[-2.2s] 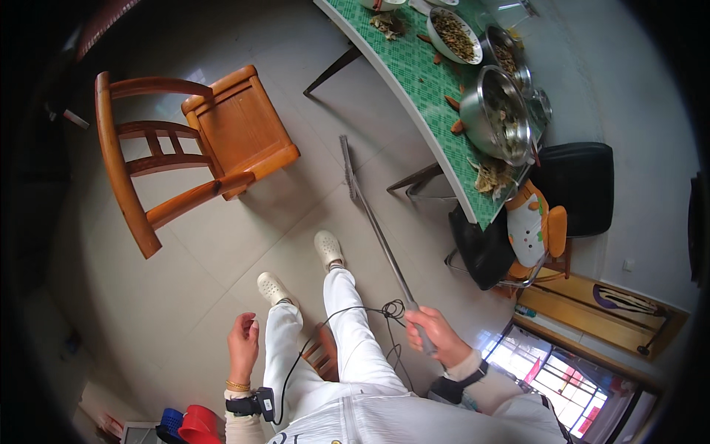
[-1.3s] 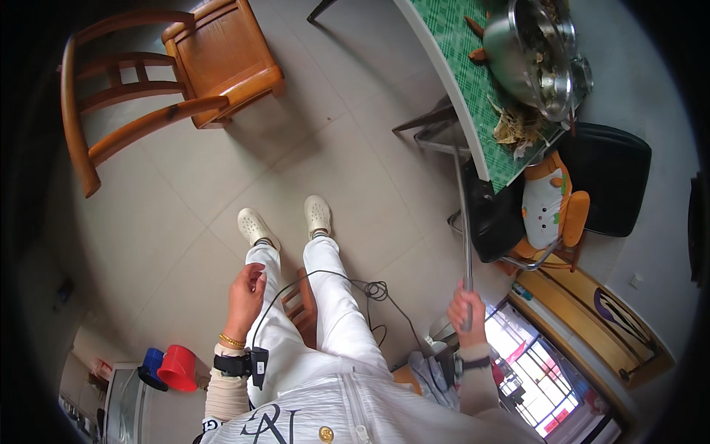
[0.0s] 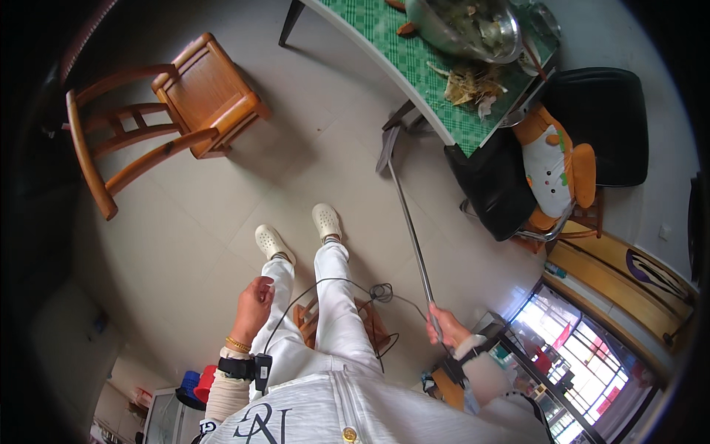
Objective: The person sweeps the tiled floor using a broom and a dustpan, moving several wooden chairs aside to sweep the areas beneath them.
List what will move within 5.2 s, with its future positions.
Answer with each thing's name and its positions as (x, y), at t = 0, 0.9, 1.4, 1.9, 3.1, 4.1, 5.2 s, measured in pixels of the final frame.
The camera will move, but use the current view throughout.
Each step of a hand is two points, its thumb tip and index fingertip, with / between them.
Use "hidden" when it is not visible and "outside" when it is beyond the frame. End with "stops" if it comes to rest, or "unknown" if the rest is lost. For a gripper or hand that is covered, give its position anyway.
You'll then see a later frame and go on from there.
grey broom with metal handle: (408, 222) (366, 129) (338, 177) (388, 249) (424, 236) (440, 170) (362, 236)
left hand: (271, 290)/(269, 284) (213, 303)/(213, 298) (203, 286)/(203, 282) (211, 273)/(213, 267) (244, 271)/(244, 263) (258, 275)/(259, 268) (189, 275)/(179, 260)
right hand: (432, 303)/(430, 319) (348, 201)/(352, 207) (343, 265)/(343, 275) (390, 360)/(391, 368) (415, 335)/(409, 346) (436, 236)/(429, 253) (374, 321)/(376, 335)

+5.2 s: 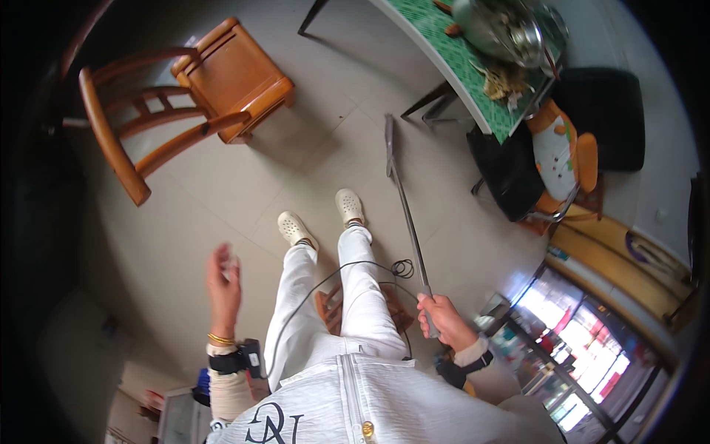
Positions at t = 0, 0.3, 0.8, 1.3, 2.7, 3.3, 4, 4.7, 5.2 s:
grey broom with metal handle: (407, 216) (375, 184) (382, 52) (406, 46) (417, 90) (373, 141) (383, 134) (351, 213) (358, 183)
large orange wooden chair: (194, 102) (194, 102) (194, 102) (194, 102) (194, 102) (194, 102) (194, 102) (199, 102) (178, 142)
left hand: (235, 261)/(223, 246) (141, 181)/(111, 174) (136, 164)/(127, 149) (122, 185)/(114, 171) (139, 165)/(134, 156) (145, 166)/(139, 161) (148, 164)/(143, 159) (142, 152)/(127, 144) (114, 199)/(112, 201)
right hand: (422, 295)/(423, 308) (416, 293)/(418, 304) (389, 118)/(391, 126) (393, 63)/(393, 63) (438, 181)/(446, 160) (370, 225)/(384, 211) (401, 236)/(410, 217) (394, 322)/(399, 301) (393, 290)/(403, 270)

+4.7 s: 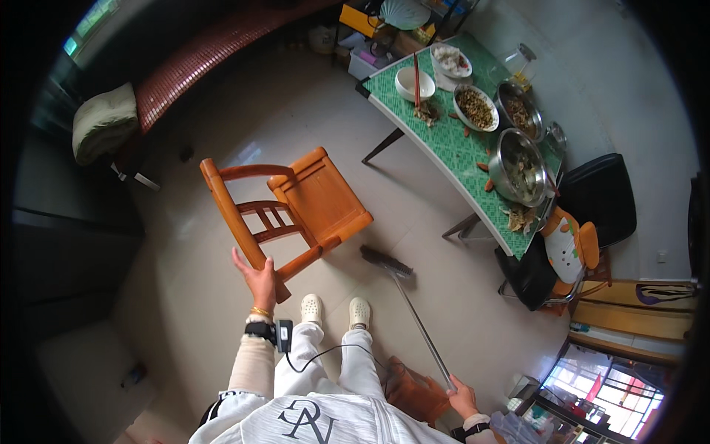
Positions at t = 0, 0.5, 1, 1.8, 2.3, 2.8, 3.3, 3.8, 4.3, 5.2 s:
grey broom with metal handle: (417, 317) (424, 297) (379, 266) (293, 195) (186, 157) (164, 131) (244, 85) (305, 118) (255, 95) (297, 79)
large orange wooden chair: (288, 216) (258, 244) (226, 329) (245, 327) stops
left hand: (270, 259)/(252, 248) (227, 286)/(222, 286) (218, 391)/(217, 391) (230, 294)/(219, 292) (184, 267)/(184, 267) (152, 279)/(154, 280) (169, 204)/(171, 209) (201, 135)/(204, 137) (186, 121)/(188, 124) (182, 99)/(185, 102)
right hand: (449, 390)/(452, 376) (449, 367)/(455, 354) (431, 330)/(434, 315) (361, 249)/(359, 243) (228, 173)/(230, 174) (177, 150)/(180, 151) (258, 110)/(259, 113) (307, 167)/(309, 169) (276, 130)/(278, 132) (269, 113)/(273, 115)

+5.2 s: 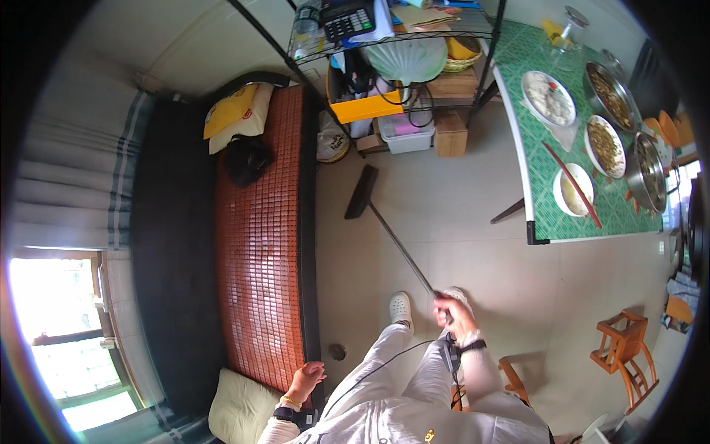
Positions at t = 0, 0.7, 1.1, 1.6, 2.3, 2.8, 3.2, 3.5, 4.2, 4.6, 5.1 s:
grey broom with metal handle: (402, 248) (371, 225) (402, 267) (422, 246) (488, 242) (470, 296) (422, 301) (380, 301) (514, 386) (537, 405) (466, 353)
left hand: (321, 369)/(324, 366) (312, 371)/(314, 368) (318, 355)/(320, 350) (308, 355)/(310, 351) (318, 345)/(320, 342) (318, 350)/(321, 347) (327, 339)/(330, 337) (326, 348)/(328, 345) (381, 362)/(383, 354) (372, 362)/(373, 353) (372, 340)/(373, 332)
right hand: (436, 314)/(432, 306) (401, 273)/(402, 272) (431, 335)/(428, 332) (445, 306)/(444, 308) (505, 313)/(513, 292) (499, 372)/(506, 359) (455, 402)/(462, 390) (409, 350)/(410, 354) (516, 427)/(516, 424) (516, 432)/(519, 429) (446, 425)/(455, 410)

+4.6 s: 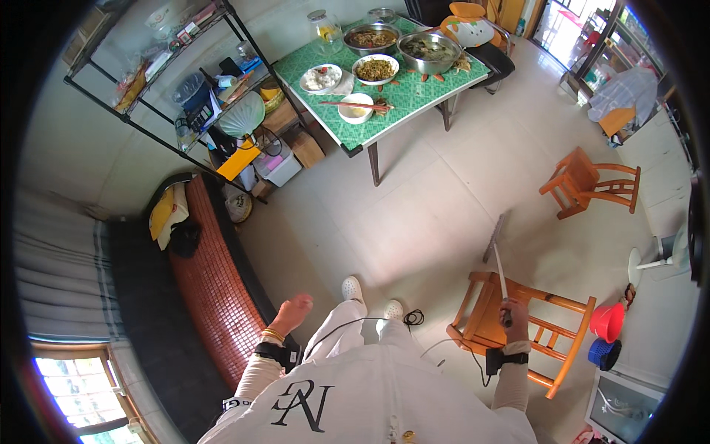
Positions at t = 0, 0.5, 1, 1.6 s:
grey broom with metal handle: (499, 266) (369, 254) (273, 224) (333, 200)
left hand: (310, 305)/(310, 300) (300, 287)/(302, 285) (234, 294)/(235, 290) (246, 276)/(249, 274)
right hand: (505, 304)/(506, 300) (401, 322)/(404, 309) (296, 236)/(297, 239) (360, 233)/(359, 236)

